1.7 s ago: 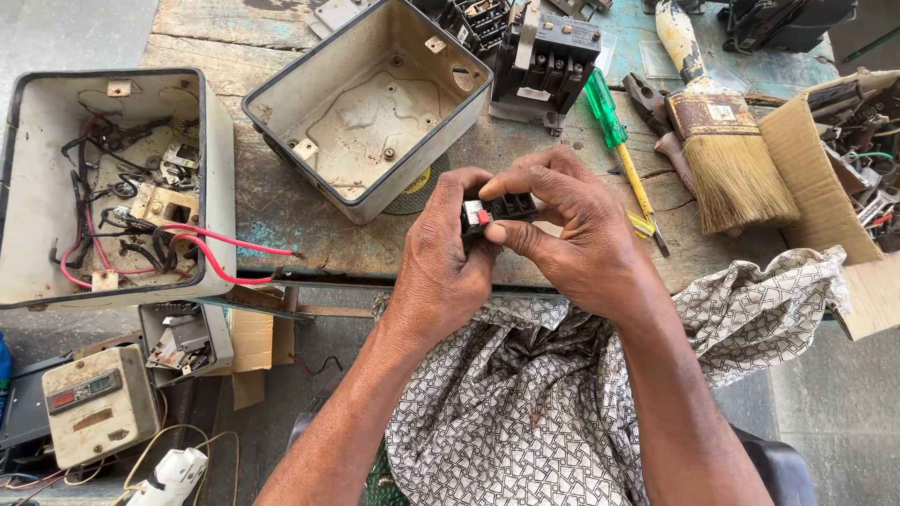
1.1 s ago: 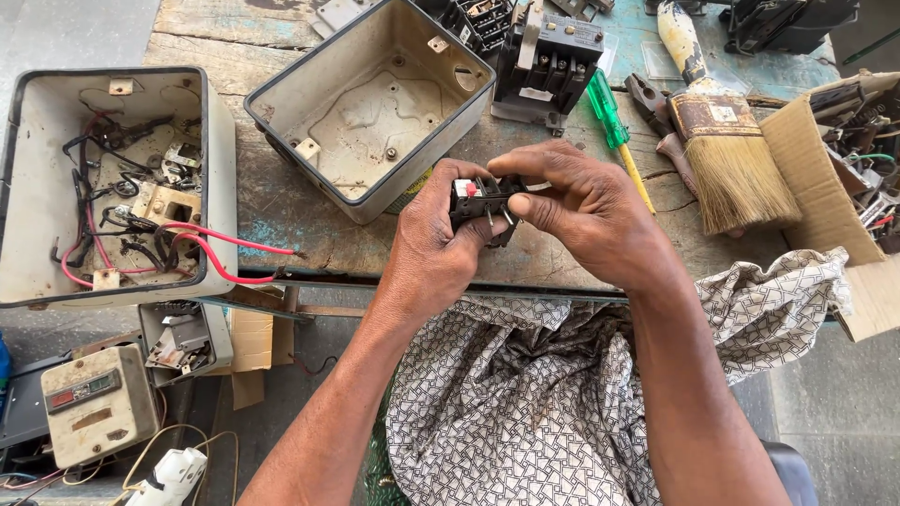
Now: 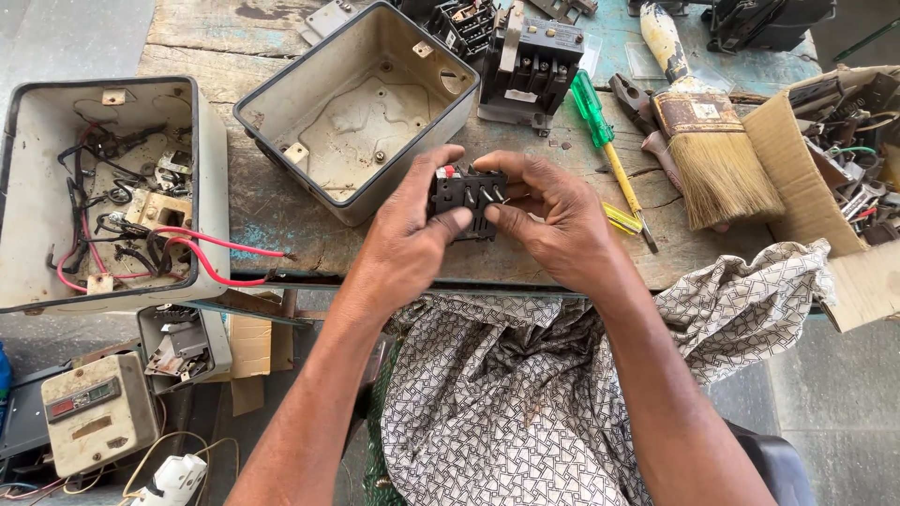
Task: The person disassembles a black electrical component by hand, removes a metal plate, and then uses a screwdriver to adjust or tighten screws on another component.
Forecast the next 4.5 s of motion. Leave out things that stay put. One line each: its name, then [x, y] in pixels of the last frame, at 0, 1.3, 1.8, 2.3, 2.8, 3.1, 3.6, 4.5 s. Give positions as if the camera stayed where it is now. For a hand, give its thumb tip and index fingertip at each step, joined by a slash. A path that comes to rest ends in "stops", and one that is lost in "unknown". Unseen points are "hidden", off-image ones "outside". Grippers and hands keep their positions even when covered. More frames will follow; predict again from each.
black relay block with three metal pins: [467, 201] [465, 195] [465, 198] [465, 198] [474, 174] [475, 175] [482, 177] [480, 168]
small yellow screwdriver: [620, 218] [620, 218] [620, 218] [620, 218] [620, 218] [601, 178] [591, 150] [614, 199]
left hand: [470, 214]/[462, 153] [453, 220]/[450, 143] [451, 189]/[442, 153] [461, 201]/[445, 161] [471, 192]/[452, 147] [476, 189]/[457, 151] [479, 198]/[464, 146] [479, 201]/[467, 146]
right hand: [486, 217]/[482, 164] [470, 251]/[483, 159] [470, 251]/[484, 166] [479, 246]/[489, 175] [627, 176]/[619, 163] [583, 202]/[581, 186] [569, 199]/[571, 188] [480, 194]/[488, 179]

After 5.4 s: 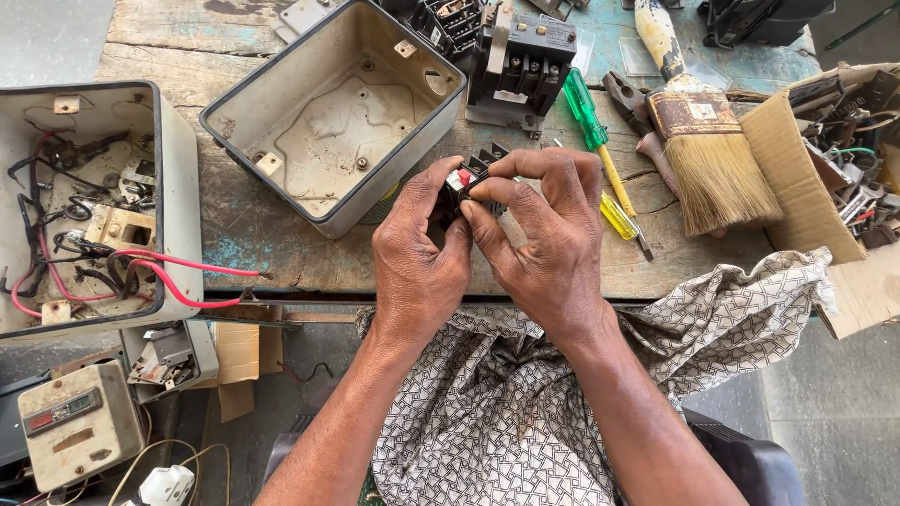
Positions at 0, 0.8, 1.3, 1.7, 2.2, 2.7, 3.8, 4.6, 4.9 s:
black relay block with three metal pins: [472, 183] [474, 183] [476, 183] [481, 184] [480, 185] [476, 179] [470, 189] [469, 200] [464, 194]
small yellow screwdriver: [612, 211] [612, 211] [612, 211] [612, 211] [612, 211] [612, 211] [596, 194] [547, 240] [517, 294]
right hand: [467, 211]/[479, 192] [469, 210]/[482, 198] [469, 215]/[485, 201] [464, 217]/[492, 200] [465, 218]/[490, 200] [461, 211]/[484, 196] [585, 205]/[611, 174] [557, 239]/[529, 235] [498, 280]/[501, 246]

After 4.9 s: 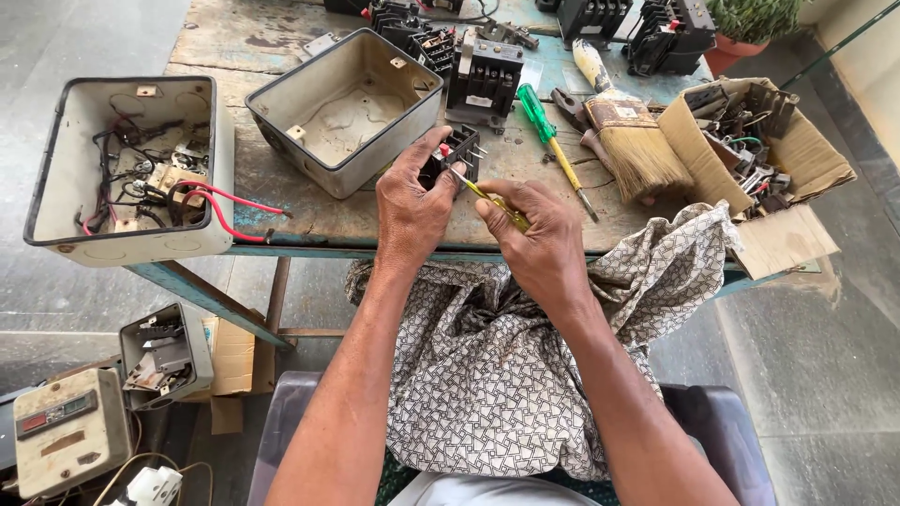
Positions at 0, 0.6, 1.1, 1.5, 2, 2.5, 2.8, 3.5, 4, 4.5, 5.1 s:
small yellow screwdriver: [492, 201] [491, 199] [478, 186] [478, 188] [490, 202] [491, 199] [486, 202] [477, 193] [476, 194] [471, 193] [482, 199]
right hand: [480, 208]/[481, 187] [479, 207]/[484, 181] [490, 196]/[493, 189] [490, 200]/[495, 194] [486, 206]/[495, 191] [482, 203]/[490, 192] [476, 208]/[485, 193] [484, 202]/[494, 202] [485, 193]/[478, 205] [483, 198]/[483, 209] [482, 206]/[483, 197]

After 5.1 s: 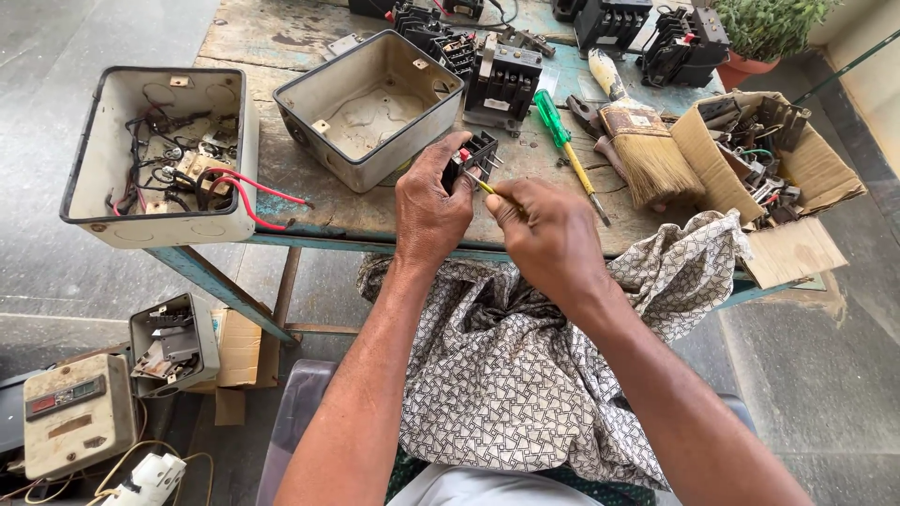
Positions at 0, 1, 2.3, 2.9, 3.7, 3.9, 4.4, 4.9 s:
black relay block with three metal pins: [472, 159] [517, 146] [568, 81] [597, 83] [653, 68] stops
small yellow screwdriver: [499, 197] [505, 194] [543, 88] [566, 88] [523, 107] [541, 101] [585, 99] [578, 167]
black relay with red button and short wire: [463, 7] [463, 7] [463, 7] [463, 7] [454, 40] [467, 29] outside [536, 157]
left hand: [473, 170]/[465, 129] [472, 168]/[470, 130] [509, 96]/[507, 76] [521, 98]/[519, 81] [466, 70]/[433, 21] [466, 64]/outside [515, 47]/outside [535, 191]/[491, 129]
right hand: [497, 205]/[497, 197] [503, 200]/[508, 189] [531, 117]/[545, 81] [549, 121]/[567, 87] [503, 130]/[513, 105] [514, 121]/[524, 96] [547, 115]/[575, 80] [551, 172]/[545, 168]

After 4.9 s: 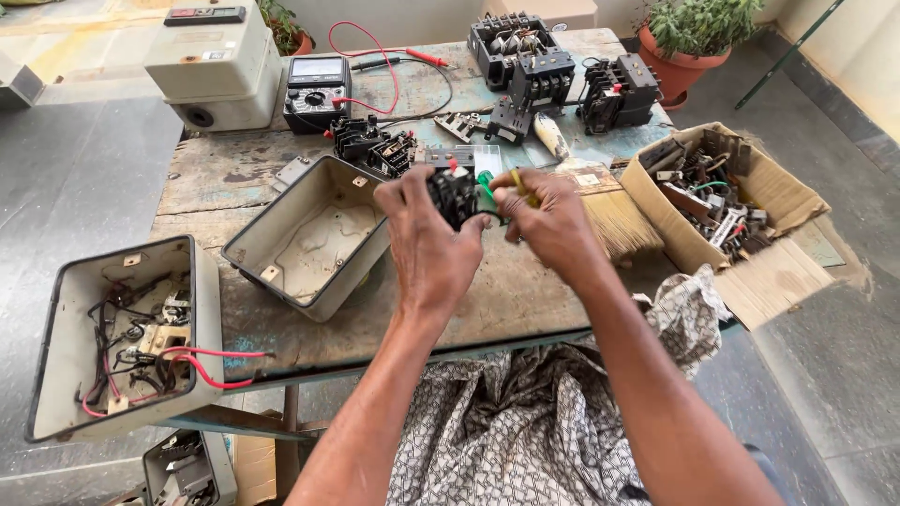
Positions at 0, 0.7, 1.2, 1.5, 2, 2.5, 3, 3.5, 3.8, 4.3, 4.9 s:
small yellow screwdriver: [522, 187] [490, 219] [511, 209] [486, 220] [508, 207] [504, 209] [521, 187] [514, 154] [507, 147] [496, 137] [491, 137]
black relay with red button and short wire: [454, 197] [441, 231] [450, 216] [458, 190] [453, 165] [453, 164] [448, 183] [458, 187] [450, 187] [451, 189] [440, 190]
left hand: [482, 216]/[426, 166] [451, 243]/[424, 213] [443, 238]/[422, 199] [444, 226]/[429, 178] [426, 204]/[418, 153] [453, 192]/[423, 137] [465, 199]/[440, 160] [464, 202]/[448, 158] stops
right hand: [497, 196]/[492, 192] [483, 231]/[487, 225] [505, 229]/[504, 211] [490, 235]/[481, 212] [502, 218]/[501, 201] [495, 217]/[501, 196] [509, 189]/[533, 163] [507, 138]/[522, 107] [498, 129]/[508, 97] [479, 135]/[488, 76] [474, 136]/[479, 79]

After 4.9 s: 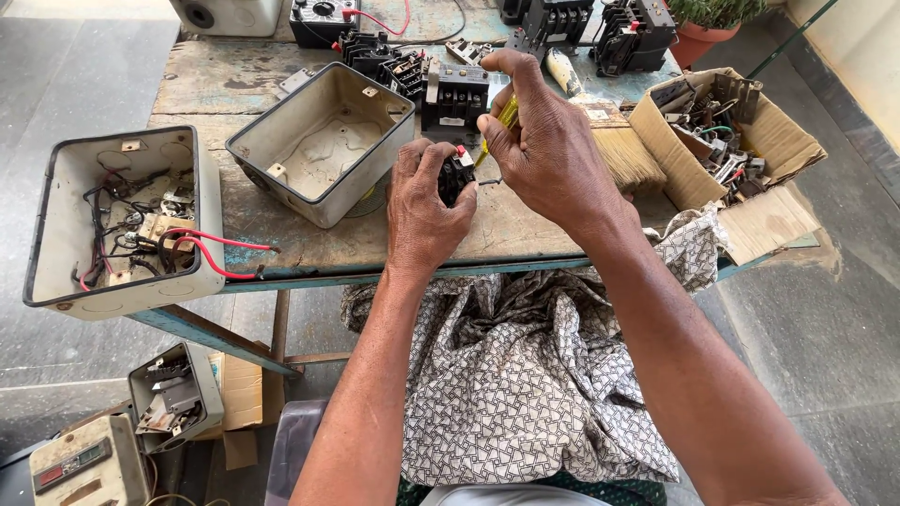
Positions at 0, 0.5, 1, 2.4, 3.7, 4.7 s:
small yellow screwdriver: [499, 124] [487, 143] [482, 152] [482, 125] [475, 150] [494, 169]
left hand: [471, 190]/[453, 150] [468, 192]/[456, 148] [466, 195]/[458, 154] [457, 196]/[448, 155] [454, 206]/[450, 153] [459, 207]/[444, 151]
right hand: [481, 123]/[488, 63] [513, 69]/[506, 108] [513, 66]/[506, 111] [488, 66]/[488, 115] [461, 154]/[467, 131] [484, 181]/[491, 161]

